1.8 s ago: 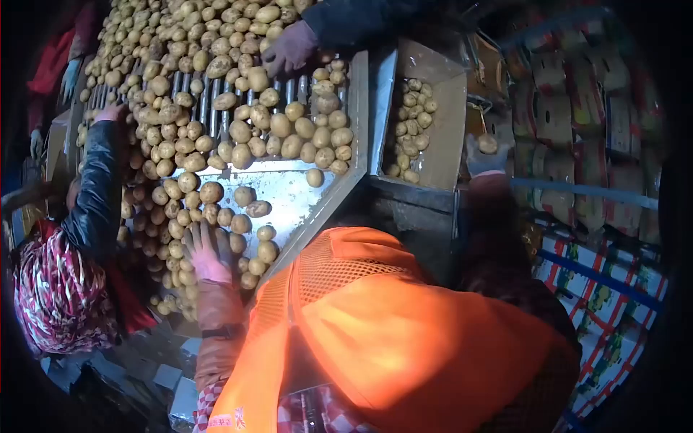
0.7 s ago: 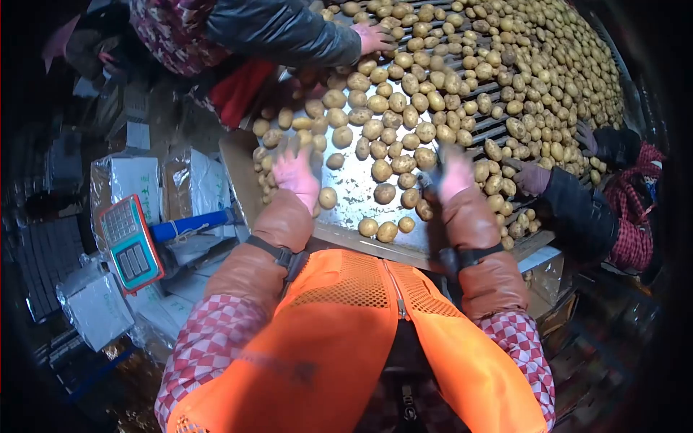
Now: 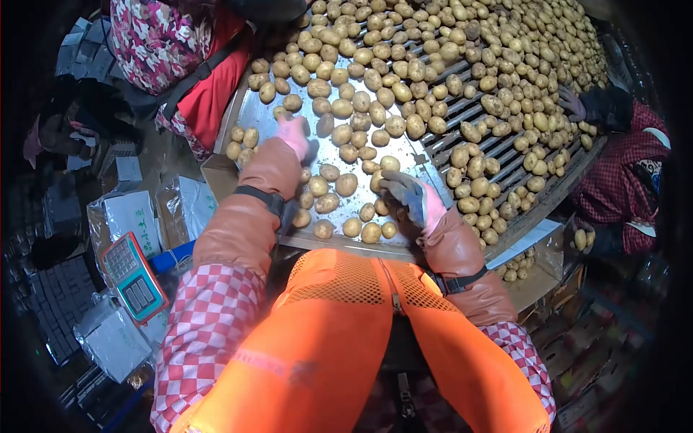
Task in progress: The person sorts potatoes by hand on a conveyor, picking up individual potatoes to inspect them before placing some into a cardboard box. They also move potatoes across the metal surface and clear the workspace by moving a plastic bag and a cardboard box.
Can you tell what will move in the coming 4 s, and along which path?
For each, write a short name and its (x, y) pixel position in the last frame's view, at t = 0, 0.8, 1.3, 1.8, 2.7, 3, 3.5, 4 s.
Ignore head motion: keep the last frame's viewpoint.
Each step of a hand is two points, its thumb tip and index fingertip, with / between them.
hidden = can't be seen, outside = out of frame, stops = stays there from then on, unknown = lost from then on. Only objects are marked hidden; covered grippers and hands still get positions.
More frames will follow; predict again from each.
handful of yellow potatoes: hidden (433, 213) (485, 236) hidden hidden hidden hidden hidden
left hand: (313, 145)/(304, 128) (327, 101)/(317, 91) (416, 136)/(427, 116) (461, 226)/(468, 197) (250, 195)/(251, 177) (251, 169)/(249, 161) (296, 187)/(292, 163) (301, 217)/(302, 201)
right hand: (393, 185)/(381, 177) (430, 197)/(422, 186) (516, 228)/(487, 215) (469, 235)/(472, 211) (336, 151)/(337, 118) (349, 204)/(335, 188) (422, 205)/(424, 186) (402, 225)/(409, 212)

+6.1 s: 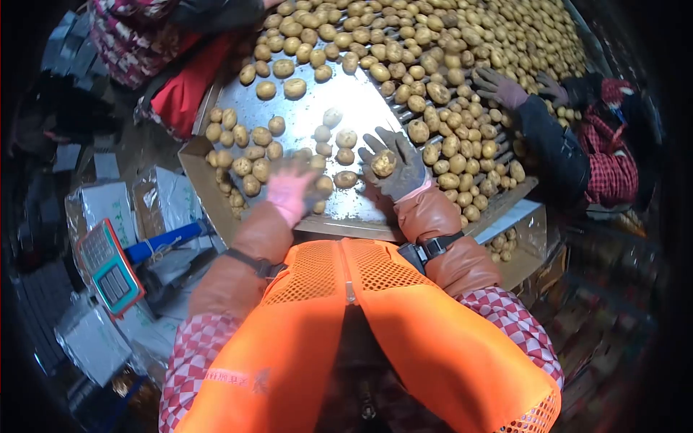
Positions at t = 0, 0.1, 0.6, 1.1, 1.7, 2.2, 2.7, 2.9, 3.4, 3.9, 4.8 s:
round blemished potato: (383, 163) (381, 168) (402, 199) (425, 220) hidden hidden hidden hidden hidden hidden hidden
oval yellow potato: hidden hidden hidden hidden (391, 186) (355, 160) (346, 159) (355, 162) hidden hidden hidden
dark-spotted brown potato: (344, 180) (344, 180) (344, 180) (344, 180) (344, 180) (344, 180) (344, 180) (337, 174) (291, 167) hidden hidden
left hand: (318, 190)/(321, 170) (301, 184)/(295, 164) (346, 155)/(350, 131) (330, 198)/(335, 169) (278, 176)/(273, 154) (289, 190)/(273, 174) (288, 189)/(275, 175) (287, 190)/(275, 175) (229, 212)/(220, 199) (208, 245)/(202, 234) (292, 157)/(285, 134)
right hand: (406, 135)/(377, 129) (410, 140)/(378, 134) (439, 180)/(406, 162) (430, 204)/(423, 194) (398, 171)/(382, 167) (371, 130)/(341, 122) (360, 133)/(333, 135) (356, 136)/(339, 144) (277, 145)/(274, 142) (223, 143)/(234, 136) (454, 120)/(469, 118)

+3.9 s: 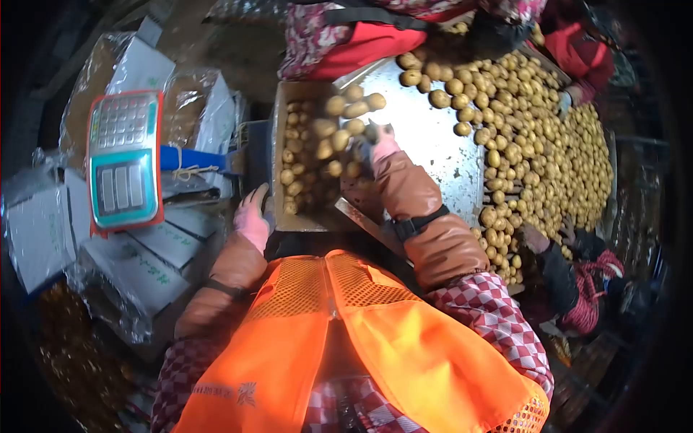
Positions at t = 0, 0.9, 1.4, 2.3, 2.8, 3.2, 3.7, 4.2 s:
left hand: (268, 202)/(264, 186) (416, 180)/(423, 159) (408, 169)/(409, 144) (408, 165)/(408, 144) (409, 169)/(409, 145) (410, 170)/(409, 146) (402, 168)/(410, 148) (416, 212)/(415, 189)
right hand: (372, 124)/(376, 122) (511, 221)/(516, 223) (521, 253)/(528, 253) (511, 193)/(518, 190) (476, 202)/(479, 193) (464, 211)/(468, 200) (458, 181)/(454, 179) (504, 232)/(498, 217)

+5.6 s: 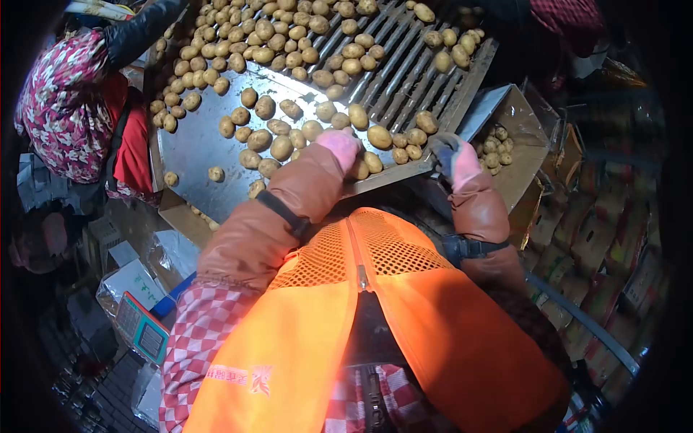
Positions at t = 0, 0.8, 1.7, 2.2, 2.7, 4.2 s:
small reddish potatoes: hidden hidden (431, 127) (377, 128) (375, 140) hidden
left hand: (350, 155)/(354, 148) (344, 150)/(345, 139) (396, 130)/(392, 121) (368, 126)/(366, 107) (363, 164)/(372, 126) (276, 158)/(278, 135)
right hand: (431, 143)/(429, 139) (387, 154)/(391, 154) (456, 114)/(423, 115) (401, 110)/(374, 113) (391, 119)/(352, 121) (430, 106)/(426, 98)

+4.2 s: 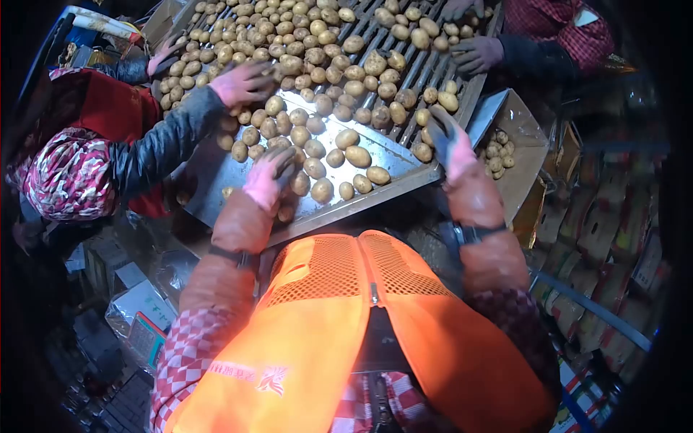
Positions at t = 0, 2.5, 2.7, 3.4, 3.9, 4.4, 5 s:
left hand: (291, 174)/(292, 152) (247, 198)/(238, 185) (242, 199)/(233, 187) (262, 172)/(251, 161) (285, 161)/(282, 159) (346, 141)/(344, 127) (343, 143)/(341, 127)
right hand: (436, 118)/(432, 110) (344, 127)/(336, 111) (341, 158)/(325, 138) (400, 160)/(396, 154) (364, 183)/(359, 166) (378, 144)/(360, 138) (589, 160)/(580, 150)

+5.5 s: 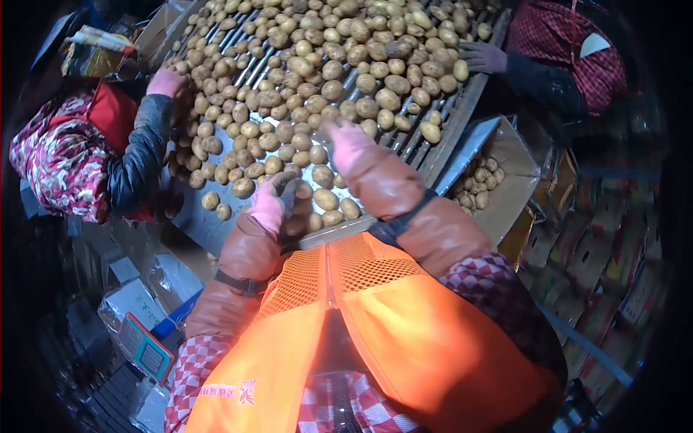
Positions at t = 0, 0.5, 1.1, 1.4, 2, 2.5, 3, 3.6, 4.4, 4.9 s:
handful of three large potatoes: hidden (328, 155) (400, 173) (423, 179) hidden hidden hidden hidden hidden hidden
pair of large potatoes: hidden hidden hidden hidden hidden hidden (424, 162) (479, 204) hidden hidden
left hand: (295, 185)/(292, 174) (268, 173)/(269, 163) (371, 135)/(379, 101) (376, 158)/(376, 124) (410, 144)/(408, 124) (398, 110)/(414, 86) (419, 152)/(420, 117) (332, 168)/(332, 145) (279, 209)/(275, 189) (219, 227)/(208, 221)
right hand: (338, 143)/(327, 123) (322, 144)/(321, 126) (427, 155)/(394, 145) (446, 167)/(410, 158) (440, 158)/(417, 152) (492, 185)/(499, 177) (443, 166)/(431, 143) (504, 197)/(483, 187) (456, 164)/(454, 151) (291, 152)/(289, 121)

